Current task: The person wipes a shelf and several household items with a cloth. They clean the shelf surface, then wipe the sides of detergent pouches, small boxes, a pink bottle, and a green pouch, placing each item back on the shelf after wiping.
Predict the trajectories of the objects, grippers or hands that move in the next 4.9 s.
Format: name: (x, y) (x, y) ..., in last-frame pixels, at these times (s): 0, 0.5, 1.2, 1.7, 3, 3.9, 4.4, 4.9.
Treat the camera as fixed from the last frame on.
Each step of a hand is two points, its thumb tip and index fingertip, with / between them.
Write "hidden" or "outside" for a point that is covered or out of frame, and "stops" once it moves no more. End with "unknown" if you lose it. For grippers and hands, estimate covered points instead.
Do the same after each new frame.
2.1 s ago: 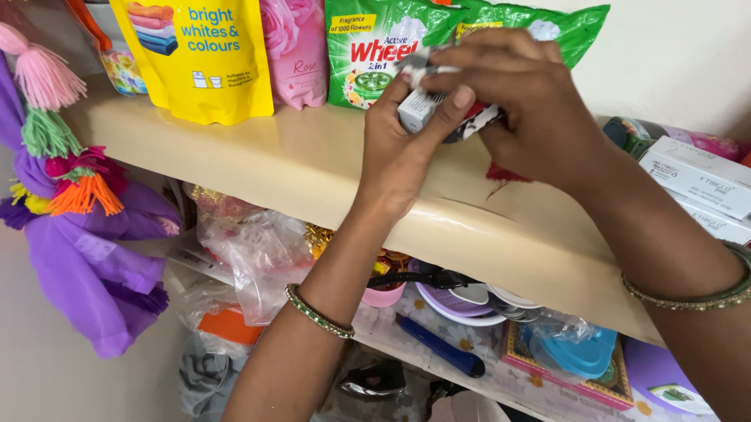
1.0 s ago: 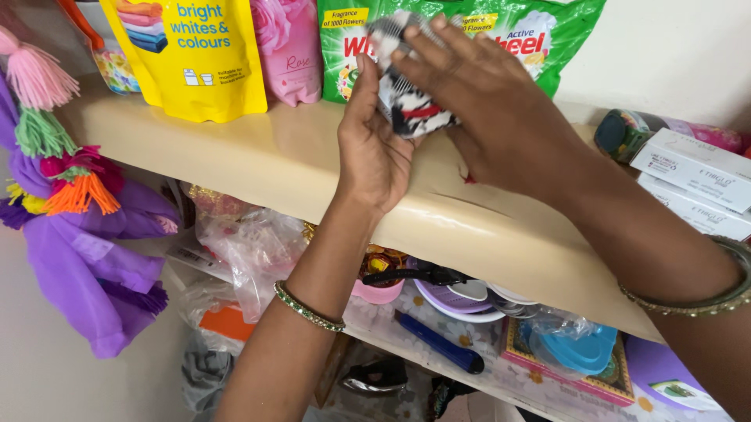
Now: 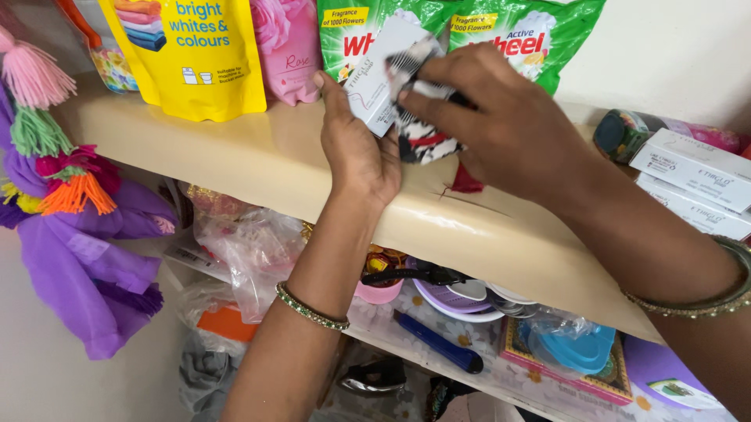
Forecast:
red, black and white patterned cloth: (425, 117) (456, 117) (482, 131) (436, 158) (412, 167) (423, 168) (378, 166) (460, 199)
small white Ethiglo soap box: (381, 80) (396, 72) (395, 72) (343, 96) (320, 118) (322, 116) (322, 115) (332, 107)
left hand: (314, 76)/(358, 57) (326, 67)/(376, 55) (352, 30)/(354, 17) (316, 97)/(299, 62) (269, 118)/(283, 94) (273, 121)/(288, 94) (293, 128)/(286, 97) (371, 189)/(380, 163)
right hand: (453, 128)/(405, 100) (472, 126)/(439, 101) (441, 87)/(438, 66) (389, 130)/(381, 98) (359, 139)/(356, 113) (360, 133)/(378, 109) (367, 185)/(366, 137) (443, 219)/(446, 163)

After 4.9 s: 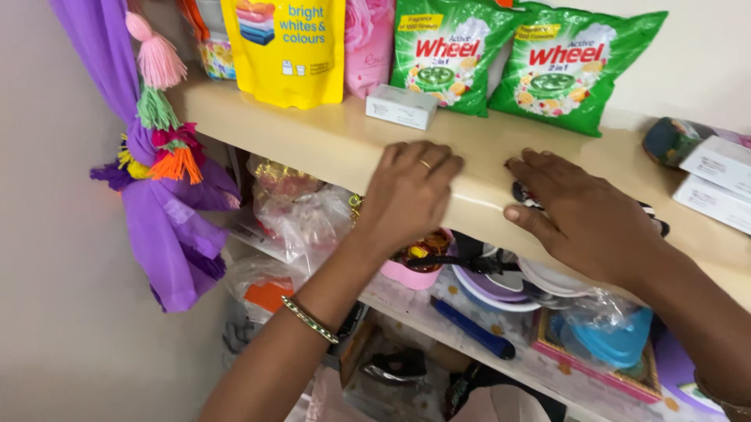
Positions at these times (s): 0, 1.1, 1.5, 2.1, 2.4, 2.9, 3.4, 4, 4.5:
red, black and white patterned cloth: (526, 197) outside outside outside outside (653, 184) (578, 158) (626, 162) (625, 167)
small white Ethiglo soap box: (719, 164) outside outside (743, 179) (731, 171) (598, 158) (558, 155) (583, 155) (587, 160)
left hand: (444, 181)/(455, 158) (726, 214)/(722, 186) (689, 179)/(715, 140) (701, 154)/(689, 155) (661, 164)/(676, 131) (557, 166)/(562, 130) (545, 171)/(549, 134) (550, 168)/(552, 132) (555, 172)/(553, 138)
right hand: (510, 213)/(513, 164) outside outside outside outside (672, 148)/(670, 115) (595, 183)/(577, 126) (636, 186)/(634, 121) (640, 178)/(618, 130)

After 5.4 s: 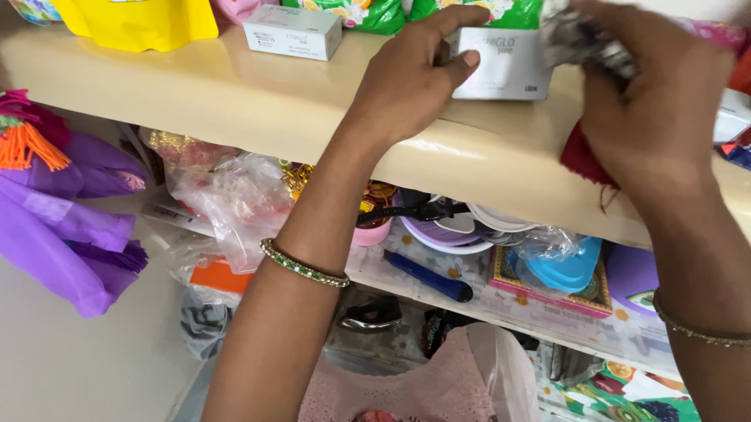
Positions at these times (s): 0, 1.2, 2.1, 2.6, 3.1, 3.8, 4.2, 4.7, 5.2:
red, black and white patterned cloth: (587, 64) (550, 83) (498, 74) (601, 151) (593, 117) (452, 94) (549, 102) (579, 56) (468, 75)
small white Ethiglo soap box: (500, 63) (497, 57) (484, 84) (510, 78) (510, 79) (515, 68) (495, 74) (500, 53) (511, 69)
left hand: (476, 58)/(476, 17) (481, 52)/(470, 29) (498, 100)/(497, 63) (492, 98)/(498, 44) (510, 78)/(491, 64) (470, 132)/outside (475, 119)/outside (469, 93)/(481, 3) (468, 97)/(473, 61)
right hand: (591, 78)/(581, 24) (538, 99)/(546, 57) (513, 76)/(501, 37) (551, 85)/(566, 40) (563, 104)/(570, 47) (470, 127)/(456, 59) (530, 81)/(536, 31) (551, 68)/(565, 14) (494, 112)/(478, 35)

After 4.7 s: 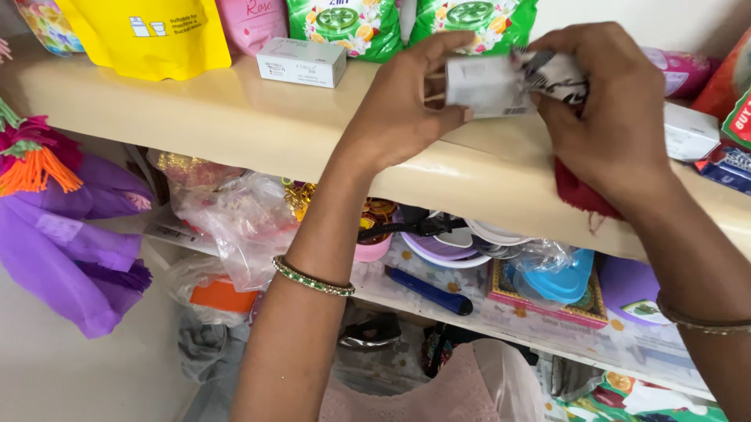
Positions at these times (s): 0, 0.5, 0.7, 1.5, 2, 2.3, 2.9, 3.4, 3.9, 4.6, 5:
red, black and white patterned cloth: (561, 88) (463, 104) (500, 98) (573, 73) (437, 85) (529, 95) (534, 107) (522, 135) (440, 90) (530, 141) (405, 125)
small white Ethiglo soap box: (490, 84) (501, 98) (472, 98) (471, 73) (427, 89) (461, 61) (471, 74) (466, 73) (477, 52) (412, 33) (304, 20)
left hand: (464, 119)/(473, 42) (463, 122)/(467, 90) (475, 119)/(477, 86) (494, 106)/(482, 53) (467, 93)/(466, 52) (474, 89)/(466, 35) (459, 124)/(471, 49) (460, 123)/(472, 11) (456, 113)/outside (415, 89)/outside (307, 54)/outside
right hand: (536, 98)/(547, 52) (487, 136)/(471, 70) (514, 128)/(512, 60) (568, 84)/(563, 34) (482, 115)/(443, 70) (542, 81)/(530, 27) (505, 70)/(504, 37) (513, 59)/(498, 36) (470, 115)/(453, 31) (478, 51)/(480, 32) (344, 36)/(352, 27)

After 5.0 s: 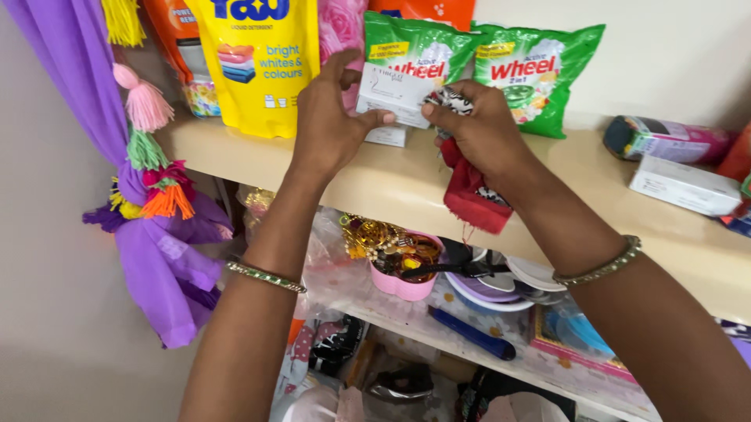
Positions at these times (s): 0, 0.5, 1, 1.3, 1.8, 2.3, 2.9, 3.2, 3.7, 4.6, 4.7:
red, black and white patterned cloth: (467, 176) (445, 172) (449, 172) (449, 176) (449, 179) (448, 188) (444, 171) (441, 176) (447, 180) (473, 206) (481, 208)
small white Ethiglo soap box: (386, 135) (386, 135) (386, 135) (386, 135) (386, 135) (386, 135) (381, 107) (379, 93) (380, 95) (387, 95) (387, 95)
small white Ethiglo soap box: (395, 96) (376, 106) (379, 108) (378, 107) (381, 108) (381, 109) (379, 109) (376, 118) stops
left hand: (393, 119)/(363, 57) (369, 121)/(349, 87) (372, 121)/(352, 90) (371, 118)/(355, 93) (356, 95)/(352, 94) (351, 86)/(349, 108) (351, 106)/(354, 85) (350, 110)/(347, 89) (352, 119)/(348, 94) (357, 116)/(361, 82) (395, 132)/(408, 102)
right hand: (426, 109)/(430, 102) (403, 124)/(412, 112) (403, 112)/(404, 119) (401, 114)/(404, 112) (410, 109)/(410, 120) (408, 105)/(420, 122) (405, 118)/(422, 83) (406, 129)/(417, 101) (411, 127)/(418, 105) (420, 162)/(422, 138) (423, 172)/(419, 148)

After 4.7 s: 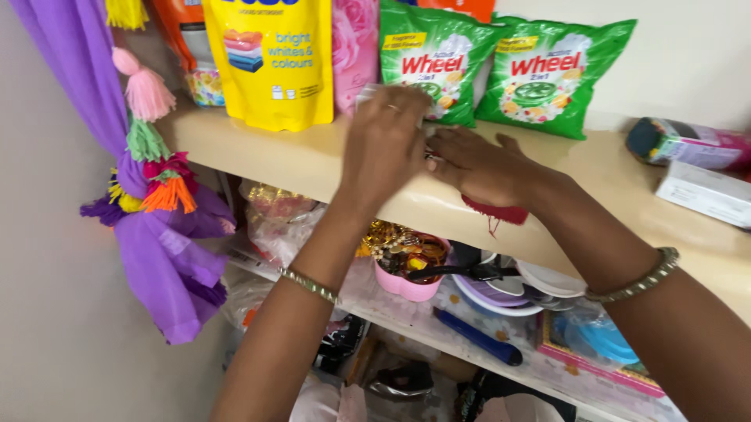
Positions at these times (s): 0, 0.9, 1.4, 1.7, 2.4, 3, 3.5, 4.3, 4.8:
red, black and white patterned cloth: (493, 207) (643, 227) outside outside outside outside (582, 134) (636, 164) (587, 150)
small white Ethiglo soap box: (708, 193) (708, 193) (703, 192) (702, 195) (680, 187) (623, 126) (543, 157) (584, 163) (556, 144)
left hand: (406, 127)/(421, 96) (586, 209)/(605, 193) (691, 195)/(700, 181) (679, 199)/(677, 165) (680, 158)/(655, 145) (606, 145)/(601, 111) (551, 170)/(560, 140) (576, 173)/(567, 140) (555, 155)/(580, 125)
right hand: (434, 169)/(430, 143) (552, 249)/(571, 213) (729, 234)/outside (744, 233)/outside (736, 226)/outside (748, 148)/outside (597, 158)/(583, 109) (656, 187)/(644, 129) (603, 199)/(586, 141)

